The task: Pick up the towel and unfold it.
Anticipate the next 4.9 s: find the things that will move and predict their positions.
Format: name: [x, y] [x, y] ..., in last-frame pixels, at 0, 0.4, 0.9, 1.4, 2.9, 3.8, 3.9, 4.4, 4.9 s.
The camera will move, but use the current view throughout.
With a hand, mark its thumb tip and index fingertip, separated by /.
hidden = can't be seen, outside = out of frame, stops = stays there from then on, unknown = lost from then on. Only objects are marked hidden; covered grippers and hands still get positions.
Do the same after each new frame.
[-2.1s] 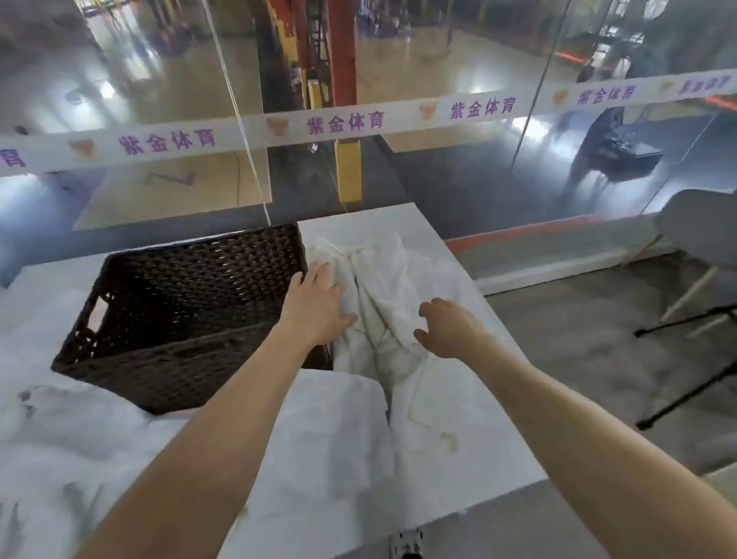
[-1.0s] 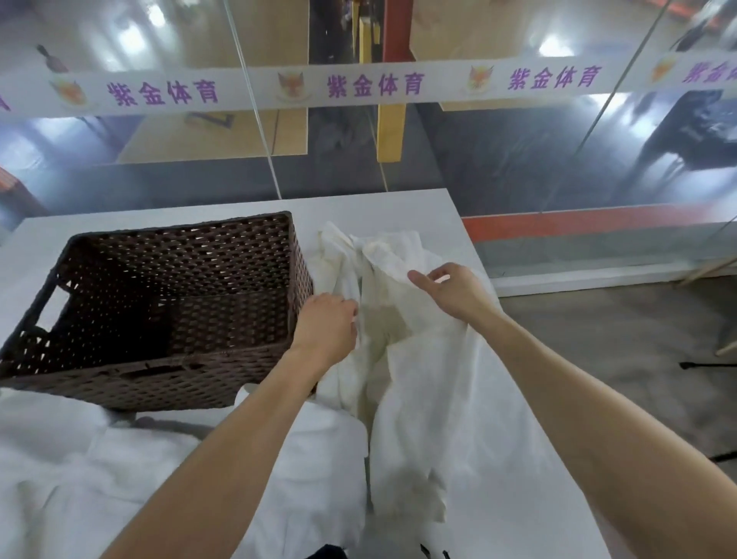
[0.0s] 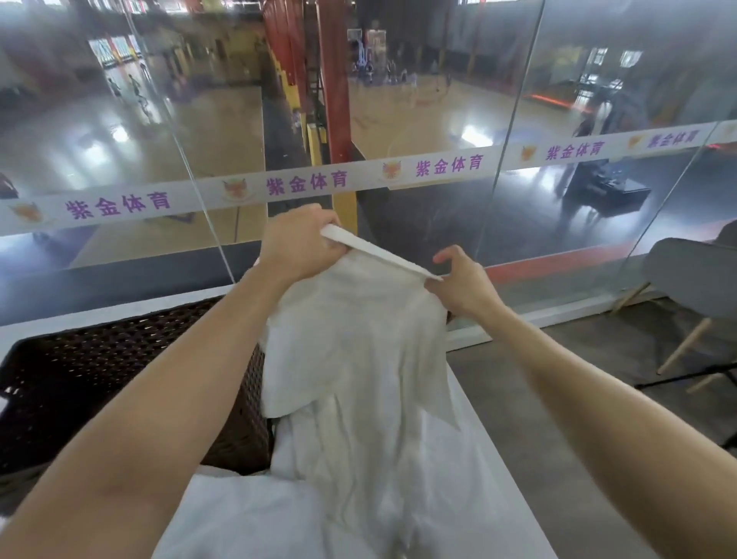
cream towel with label: [359, 346] [390, 333] [353, 344] [363, 328] [409, 313] [377, 361] [379, 376] [381, 352] [366, 358]
left hand: [349, 235]/[336, 237] [319, 161]/[322, 179] [280, 236]/[272, 225] [291, 307]/[303, 283] [386, 350]/[376, 345] [316, 291]/[276, 303] [326, 297]/[285, 301] [304, 274]/[286, 281] [338, 244]/[331, 246]
right hand: [431, 280]/[434, 262] [417, 279]/[388, 280] [389, 260]/[396, 256] [350, 193]/[352, 198] [418, 199]/[398, 200] [471, 264]/[474, 271] [481, 274]/[483, 284] [470, 275]/[490, 290] [395, 335]/[423, 304]

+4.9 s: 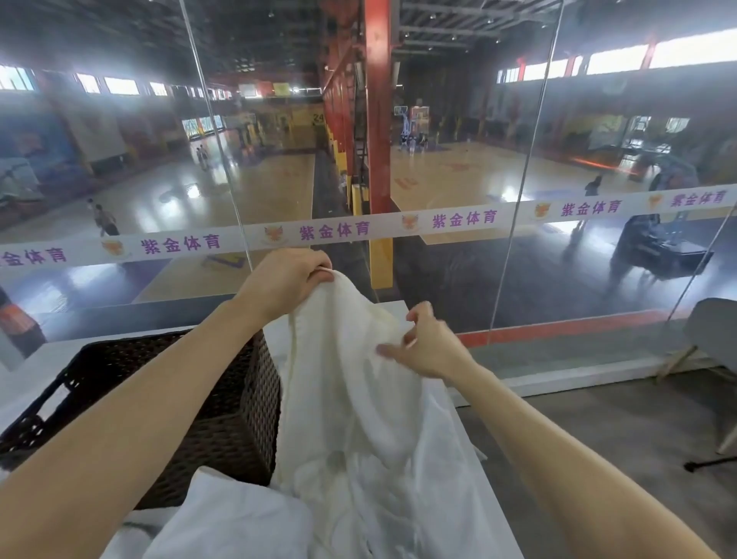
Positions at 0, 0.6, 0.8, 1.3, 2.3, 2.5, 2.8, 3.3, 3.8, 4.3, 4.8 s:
cream towel with label: [351, 369] [348, 336] [362, 341] [349, 349] [352, 319] [343, 323] [342, 327] [353, 333] [391, 338] [393, 343] [393, 337]
left hand: [333, 271]/[329, 273] [302, 255]/[297, 258] [300, 255]/[297, 259] [307, 239]/[310, 244] [334, 249]/[329, 247] [327, 250]/[328, 238] [328, 245]/[323, 218] [335, 362]/[331, 347] [337, 362]/[349, 360] [341, 361]/[344, 356] [340, 358]/[339, 351]
right hand: [378, 352]/[408, 329] [377, 295]/[391, 301] [391, 280]/[403, 263] [392, 311]/[372, 314] [357, 237]/[371, 245] [358, 228]/[370, 234] [345, 266]/[362, 211] [351, 256]/[352, 253] [384, 265]/[385, 263] [397, 259]/[393, 255] [398, 252]/[399, 253]

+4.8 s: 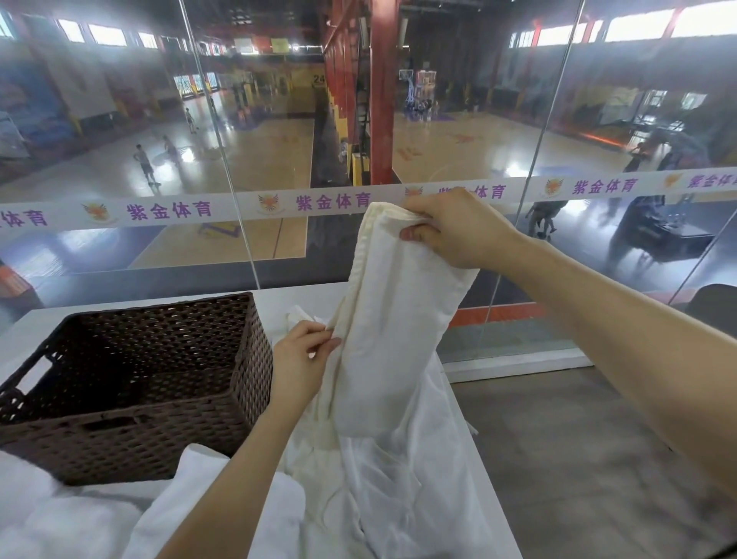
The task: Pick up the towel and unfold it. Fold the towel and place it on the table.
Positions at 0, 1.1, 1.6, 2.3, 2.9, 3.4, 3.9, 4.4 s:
cream towel with label: [394, 320] [404, 321] [407, 334] outside [410, 558] outside outside [460, 552]
left hand: [336, 340]/[336, 333] [369, 393]/[359, 378] [326, 390]/[323, 377] outside outside/[377, 517] outside outside outside
right hand: [404, 229]/[404, 230] [402, 229]/[406, 232] [456, 241]/[456, 232] [487, 469]/[493, 480] [432, 549]/[428, 499] outside/[445, 523] outside/[425, 523] [480, 523]/[497, 539]

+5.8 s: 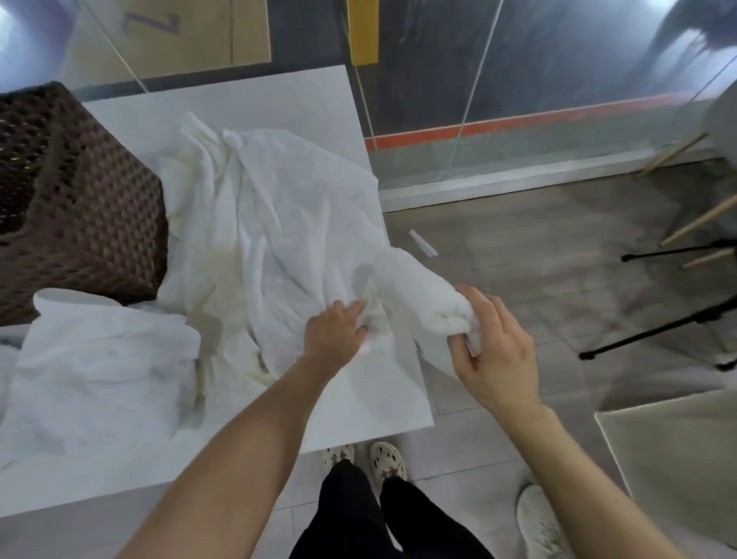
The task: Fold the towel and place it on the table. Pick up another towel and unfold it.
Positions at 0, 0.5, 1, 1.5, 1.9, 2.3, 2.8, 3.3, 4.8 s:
cream towel with label: [424, 305] [355, 274] [333, 346] [353, 353] [373, 357] [362, 361] [346, 344] [316, 341] [321, 307]
white towel with label: [305, 242] [205, 188] [220, 199] [220, 199] [220, 199] [220, 199] [220, 199] [217, 185] [235, 121]
crumpled cream towel: [207, 259] [207, 259] [273, 282] [260, 297] [260, 297] [260, 297] [262, 290] [227, 269] [227, 269]
left hand: [365, 330]/[355, 306] [154, 234]/[118, 236] [278, 352]/[289, 318] [360, 330]/[365, 300] [359, 334]/[354, 297] [366, 373]/[364, 325] [264, 359]/[222, 319] [212, 265]/[172, 229] [209, 114]/[206, 27]
right hand: [461, 326]/[467, 291] [417, 278]/[418, 242] [360, 353]/[384, 308] [402, 367]/[415, 370] [425, 356]/[429, 362] [377, 358]/[383, 322] [347, 354]/[353, 307] [326, 326]/[339, 312] outside

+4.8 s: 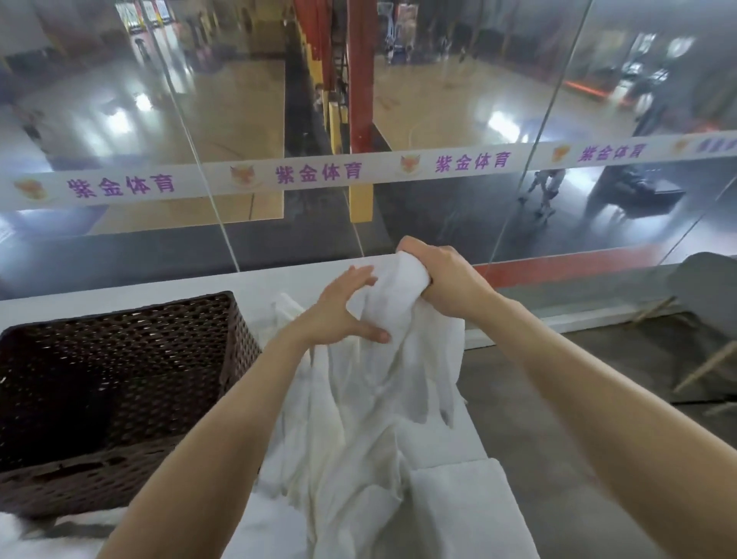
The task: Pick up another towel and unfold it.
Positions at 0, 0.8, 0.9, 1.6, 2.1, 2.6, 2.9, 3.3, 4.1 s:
white towel with label: [405, 340] [398, 319] [381, 317] [262, 284] [301, 312] [382, 311] [367, 294] [345, 323] [342, 317]
left hand: [391, 338]/[380, 276] [343, 239]/[329, 250] [344, 233]/[330, 244] [217, 139]/[197, 139] [226, 246]/[246, 255] [359, 309]/[350, 307] [289, 271]/[289, 279] [277, 228]/[240, 243] [250, 205]/[212, 221]
right hand: [413, 278]/[403, 270] [427, 290]/[457, 286] [424, 291]/[447, 284] [331, 279]/[287, 275] [307, 173]/[331, 166] [371, 176]/[385, 178] [431, 192]/[450, 173] [467, 215]/[470, 210] [468, 208]/[467, 212]

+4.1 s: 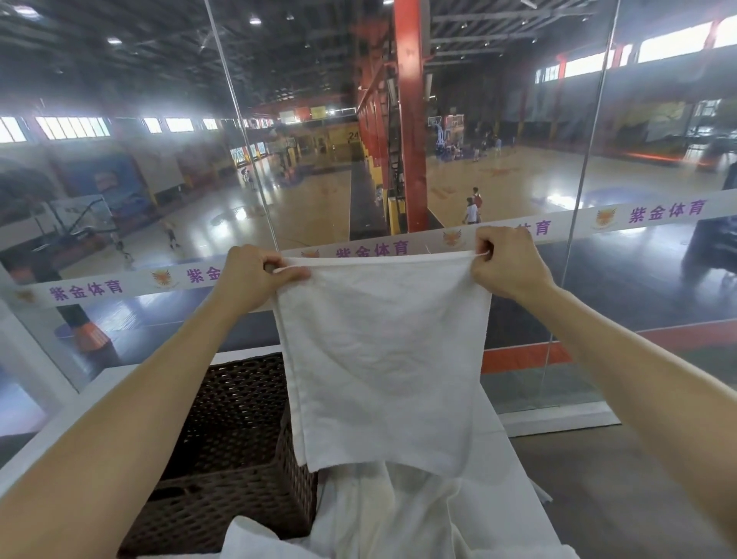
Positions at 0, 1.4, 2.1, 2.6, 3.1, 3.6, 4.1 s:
white towel with label: [382, 363] [359, 377] [381, 366] [374, 402] [389, 353] [364, 366] [403, 369]
left hand: [310, 271]/[283, 282] [302, 280]/[313, 283] [344, 267]/[342, 287] [354, 267]/[353, 296] [350, 285]/[351, 278] [359, 312]/[345, 272] [347, 451]/[348, 443]
right hand: [484, 264]/[482, 266] [389, 337]/[380, 346] [377, 318]/[386, 318] [376, 320]/[385, 313] [389, 275]/[403, 269] [361, 299]/[361, 295] [409, 289]/[413, 294]

